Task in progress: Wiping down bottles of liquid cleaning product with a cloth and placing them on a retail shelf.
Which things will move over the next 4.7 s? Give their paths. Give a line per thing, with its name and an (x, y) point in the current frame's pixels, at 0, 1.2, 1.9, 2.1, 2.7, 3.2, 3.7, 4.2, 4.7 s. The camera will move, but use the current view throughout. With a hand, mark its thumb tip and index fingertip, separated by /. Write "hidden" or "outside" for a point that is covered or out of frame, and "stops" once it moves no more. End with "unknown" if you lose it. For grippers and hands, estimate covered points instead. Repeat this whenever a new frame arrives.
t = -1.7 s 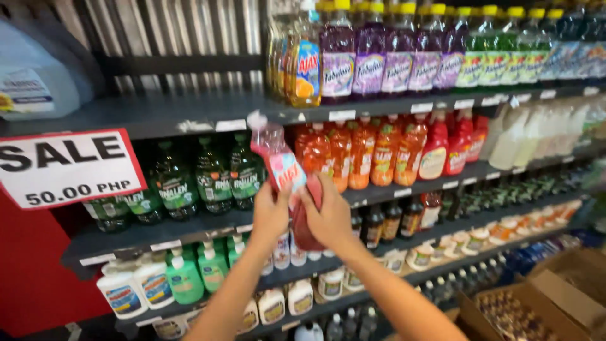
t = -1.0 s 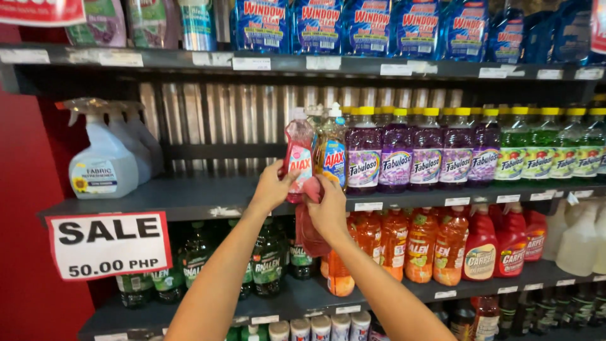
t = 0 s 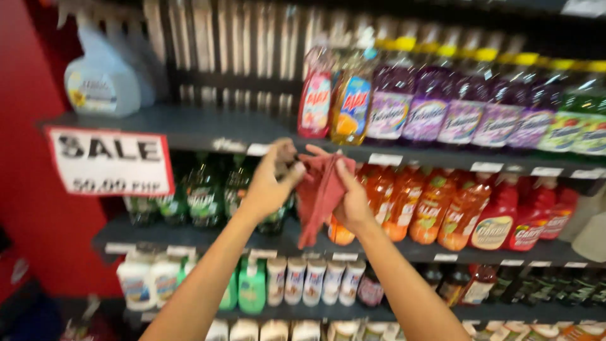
red cleaning cloth: (320, 194) outside outside outside outside outside outside outside outside
left hand: (302, 168)/(291, 145) outside outside outside outside outside outside outside outside
right hand: (340, 161)/(313, 146) outside outside outside outside outside outside outside outside

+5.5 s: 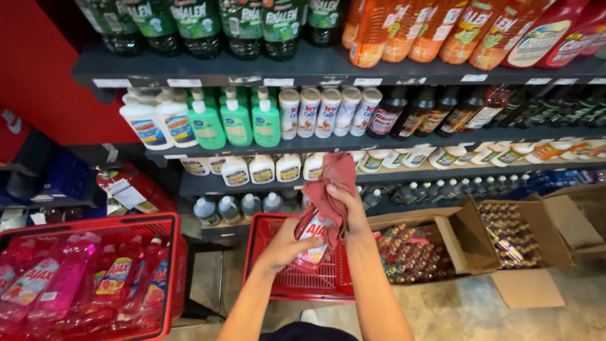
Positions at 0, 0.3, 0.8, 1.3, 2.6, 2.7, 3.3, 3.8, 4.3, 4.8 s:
red cleaning cloth: (333, 189) (355, 197) (348, 198) (345, 201) (272, 186) (273, 191) (275, 196) (278, 207) (285, 199) (297, 206)
pink Ajax bottle: (315, 235) (333, 246) (325, 253) (317, 238) (268, 198) (271, 192) (273, 204) (278, 179) (275, 172) (276, 166)
left hand: (333, 245)/(330, 234) (336, 261)/(335, 224) (332, 254)/(341, 238) (327, 286)/(302, 233) (272, 235)/(263, 206) (278, 236)/(261, 203) (258, 254)/(241, 197) (239, 222)/(244, 166) (289, 156)/(279, 146) (273, 155)/(277, 140)
right hand: (330, 190)/(332, 179) (356, 197)/(337, 190) (352, 215)/(336, 195) (348, 185)/(333, 180) (275, 194)/(273, 179) (273, 197)/(278, 176) (276, 180)/(276, 170) (259, 211)/(267, 192) (254, 229)/(293, 172) (286, 222)/(289, 199)

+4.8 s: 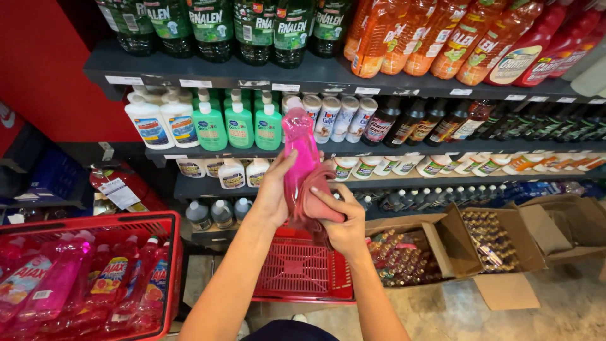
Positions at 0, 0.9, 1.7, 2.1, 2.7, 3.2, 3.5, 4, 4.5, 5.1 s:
red cleaning cloth: (317, 197) (303, 201) (302, 219) (290, 214) (288, 213) (295, 197) (271, 216) (291, 213) (342, 141) outside
pink Ajax bottle: (300, 159) (302, 180) (288, 183) (281, 189) (288, 198) (287, 179) (265, 166) (284, 160) (342, 66) outside
left hand: (300, 149)/(298, 138) (296, 176)/(296, 160) (277, 171)/(289, 162) (275, 178)/(292, 171) (255, 196)/(278, 180) (272, 189)/(278, 180) (249, 177)/(265, 174) (276, 164)/(281, 161) (344, 98)/(336, 70) outside
right hand: (306, 213)/(311, 190) (290, 195)/(314, 168) (278, 223)/(304, 172) (290, 218)/(299, 172) (273, 175)/(289, 157) (310, 172)/(307, 164) (273, 201)/(291, 171) (273, 218)/(303, 176) (342, 144)/(360, 105) outside

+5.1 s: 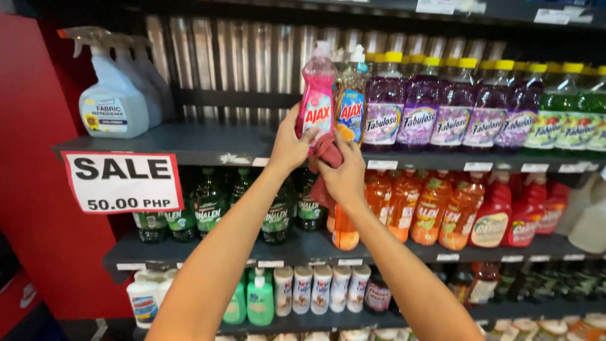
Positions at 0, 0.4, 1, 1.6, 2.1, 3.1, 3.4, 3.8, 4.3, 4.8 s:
red cleaning cloth: (325, 169) (321, 159) (320, 160) (244, 264) outside outside outside outside outside outside
pink Ajax bottle: (317, 102) (316, 101) (316, 98) (296, 133) hidden hidden hidden hidden hidden hidden
left hand: (320, 129)/(307, 103) (315, 130)/(298, 107) (312, 136)/(294, 114) (231, 280)/(229, 247) outside outside outside outside outside outside
right hand: (312, 161)/(333, 130) (315, 160)/(316, 139) (312, 162)/(318, 141) (253, 241)/(235, 223) outside outside outside outside outside outside

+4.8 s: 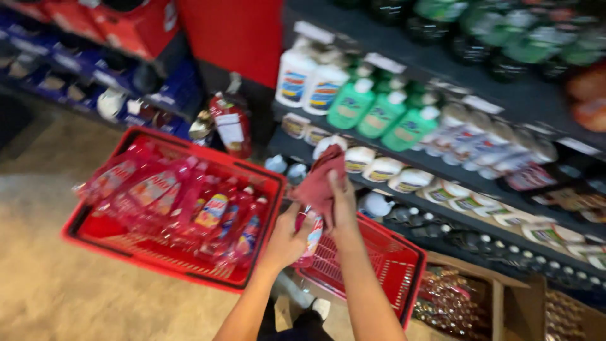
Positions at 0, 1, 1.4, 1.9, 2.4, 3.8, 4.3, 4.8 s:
red cleaning cloth: (320, 183) (503, 256) (492, 268) (520, 264) (520, 287) (541, 270) (537, 268) (526, 268)
pink Ajax bottle: (311, 223) (453, 226) (457, 200) (458, 194) (473, 208) (515, 245) (479, 236) (456, 243)
left hand: (310, 217)/(315, 203) (483, 245)/(488, 241) (510, 226)/(467, 201) (506, 208)/(478, 201) (526, 217)/(500, 204) (536, 287)/(523, 243) (494, 278)/(491, 242) (495, 307)/(484, 272)
right hand: (331, 172)/(330, 167) (508, 261)/(501, 235) (537, 283)/(486, 250) (506, 277)/(507, 258) (502, 285)/(498, 275) (510, 242)/(536, 240) (530, 254)/(526, 244) (550, 266)/(517, 235)

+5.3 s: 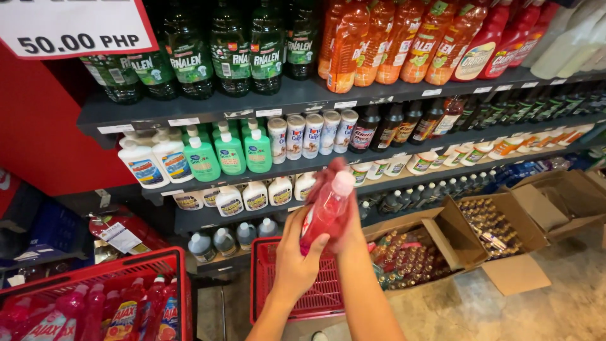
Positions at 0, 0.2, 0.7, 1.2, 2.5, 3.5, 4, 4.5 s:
red cleaning cloth: (327, 182) (348, 200) (331, 181) (324, 188) (333, 205) outside outside outside
pink Ajax bottle: (325, 213) (313, 209) (310, 218) (307, 225) (317, 177) outside outside outside
left hand: (327, 235)/(313, 206) (316, 234)/(306, 210) (313, 237)/(301, 217) (291, 219)/(314, 228) (303, 177)/(306, 177) outside outside outside
right hand: (342, 171)/(331, 166) (310, 182)/(328, 149) (319, 175)/(321, 175) (335, 171)/(301, 161) (332, 186)/(326, 193) outside outside outside

